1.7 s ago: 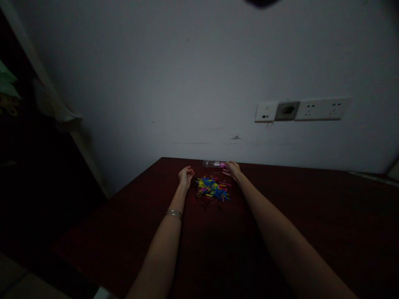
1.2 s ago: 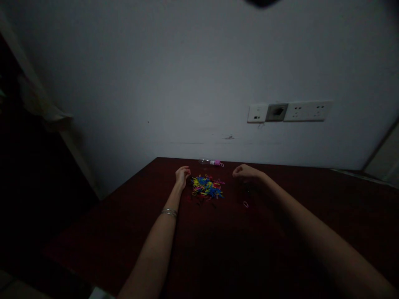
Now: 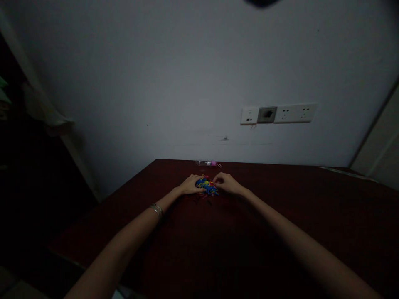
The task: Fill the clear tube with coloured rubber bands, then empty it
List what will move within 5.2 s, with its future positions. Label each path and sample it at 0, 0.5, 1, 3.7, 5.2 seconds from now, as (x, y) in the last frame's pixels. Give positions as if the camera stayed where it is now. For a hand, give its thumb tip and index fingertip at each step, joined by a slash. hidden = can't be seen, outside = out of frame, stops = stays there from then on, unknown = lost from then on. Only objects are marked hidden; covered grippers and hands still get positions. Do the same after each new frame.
left hand: (204, 191)/(205, 179) (204, 188)/(208, 181) (201, 169)/(199, 173) (189, 191)/(196, 181) (206, 192)/(206, 183)
right hand: (216, 186)/(213, 183) (205, 188)/(203, 182) (211, 171)/(211, 174) (217, 193)/(209, 178) (222, 180)/(215, 173)

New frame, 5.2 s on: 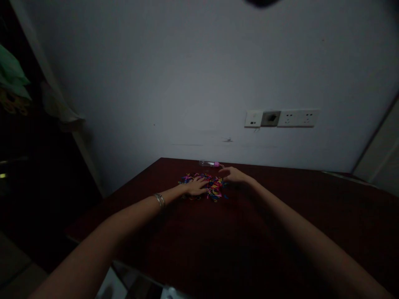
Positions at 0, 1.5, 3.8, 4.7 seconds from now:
left hand: (209, 191)/(209, 182) (208, 170)/(209, 173) (175, 190)/(174, 185) (195, 194)/(192, 195)
right hand: (224, 180)/(218, 173) (229, 182)/(229, 182) (253, 194)/(249, 190) (253, 194)/(249, 190)

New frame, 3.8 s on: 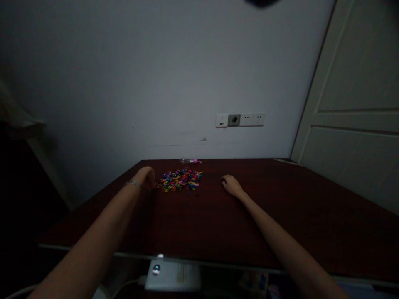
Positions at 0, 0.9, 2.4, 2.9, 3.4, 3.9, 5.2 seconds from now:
pile of coloured rubber bands: (181, 180) (182, 181) (171, 182) stops
left hand: (157, 187)/(156, 183) (175, 187)/(173, 189) (203, 175)/(201, 176) (216, 182)/(211, 178) (217, 182)/(215, 178) (206, 179)/(203, 176) (215, 182)/(214, 178)

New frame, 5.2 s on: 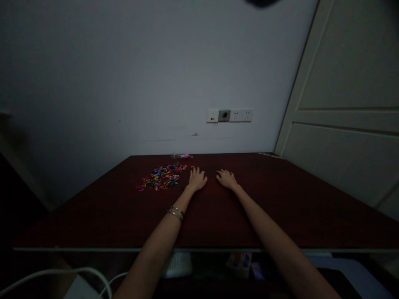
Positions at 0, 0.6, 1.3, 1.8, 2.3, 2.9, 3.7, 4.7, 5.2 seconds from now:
pile of coloured rubber bands: (163, 177) (163, 177) (163, 177) (165, 178) (168, 176) (167, 175) (169, 172) (219, 169) (219, 174)
left hand: (206, 176)/(204, 172) (206, 178)/(203, 173) (187, 162)/(187, 162) (156, 175)/(151, 170) (168, 177)/(168, 171) (167, 184)/(168, 178) (169, 174)/(168, 177) (215, 161)/(215, 163) (204, 164)/(206, 160)

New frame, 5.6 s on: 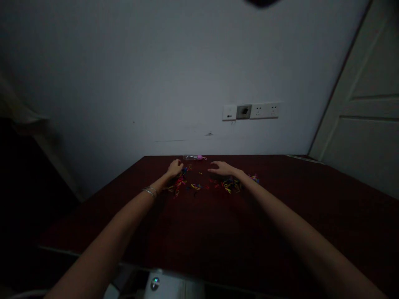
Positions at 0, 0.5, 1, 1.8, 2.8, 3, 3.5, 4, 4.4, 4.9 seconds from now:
left hand: (182, 164)/(181, 163) (164, 168)/(163, 171) (155, 188)/(158, 186) (162, 191)/(165, 188) (207, 172)/(208, 170) (223, 174)/(222, 169) (235, 190)/(239, 182) (214, 165)/(216, 162) (181, 165)/(181, 163) unknown
right hand: (208, 170)/(210, 165) (186, 169)/(189, 168) (176, 173)/(179, 168) (166, 194)/(170, 187) (224, 163)/(227, 167) (231, 165)/(232, 170) (244, 181)/(241, 180) (239, 172)/(237, 171) (204, 192)/(201, 176) (182, 187)/(188, 171)

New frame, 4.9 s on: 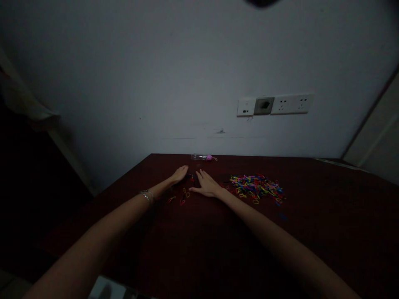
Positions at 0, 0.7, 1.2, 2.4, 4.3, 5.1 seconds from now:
right hand: (190, 190)/(197, 172) (188, 182)/(187, 180) (192, 169)/(190, 170) (207, 188)/(201, 186) (182, 205)/(183, 177) (175, 203)/(174, 184)

